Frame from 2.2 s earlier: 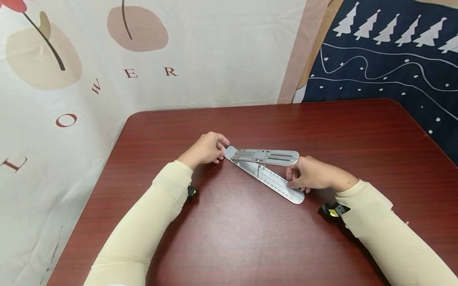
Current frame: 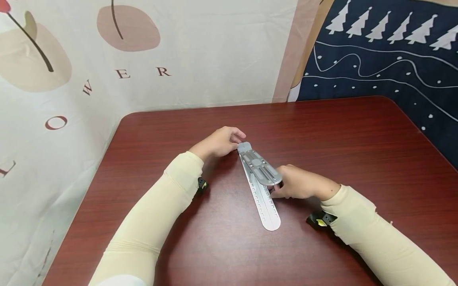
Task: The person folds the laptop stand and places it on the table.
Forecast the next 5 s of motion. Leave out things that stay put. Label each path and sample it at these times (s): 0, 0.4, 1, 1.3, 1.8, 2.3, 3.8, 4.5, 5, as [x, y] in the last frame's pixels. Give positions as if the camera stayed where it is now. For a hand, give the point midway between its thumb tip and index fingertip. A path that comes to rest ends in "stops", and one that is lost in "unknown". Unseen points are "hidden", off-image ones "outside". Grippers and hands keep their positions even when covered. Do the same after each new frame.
left hand: [235, 142] [239, 142] [242, 143] [239, 141] [236, 151] [235, 163] [242, 175] stops
right hand: [268, 195] [263, 196] [262, 196] [261, 191] [265, 176] [263, 168] [258, 174] [259, 173] [258, 170]

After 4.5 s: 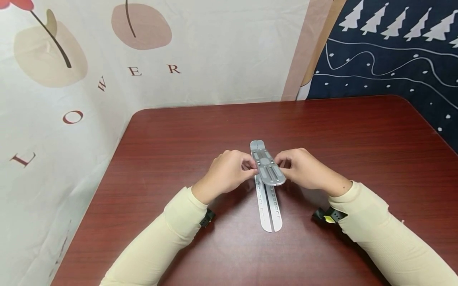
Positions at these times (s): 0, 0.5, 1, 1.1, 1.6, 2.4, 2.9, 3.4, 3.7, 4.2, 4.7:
left hand: [251, 173] [250, 170] [251, 170] [251, 170] [251, 168] [249, 164] [246, 161] stops
right hand: [268, 171] [267, 168] [266, 167] [266, 168] [267, 166] [267, 164] [265, 165] [264, 166] [263, 167] [262, 162] [263, 162]

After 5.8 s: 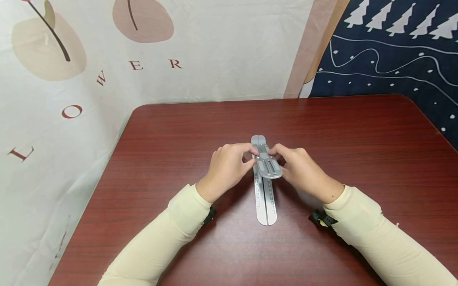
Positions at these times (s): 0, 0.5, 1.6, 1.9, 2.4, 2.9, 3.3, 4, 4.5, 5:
silver folding laptop stand: [265, 169] [265, 169] [267, 169] [268, 169] [268, 170] [269, 172] [268, 175] [266, 177] [264, 180] [263, 181]
left hand: [250, 157] [250, 157] [252, 158] [253, 157] [252, 157] [254, 159] [252, 163] [249, 172] [247, 181] [247, 187]

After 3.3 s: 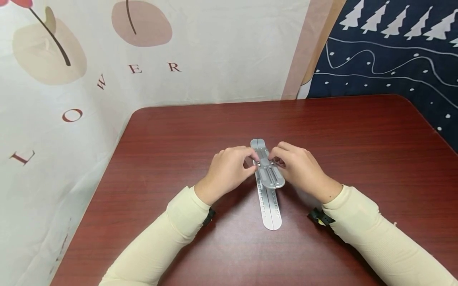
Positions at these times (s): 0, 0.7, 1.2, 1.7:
left hand: [250, 164] [248, 173] [246, 182] [246, 189]
right hand: [268, 162] [267, 172] [262, 180] [261, 182]

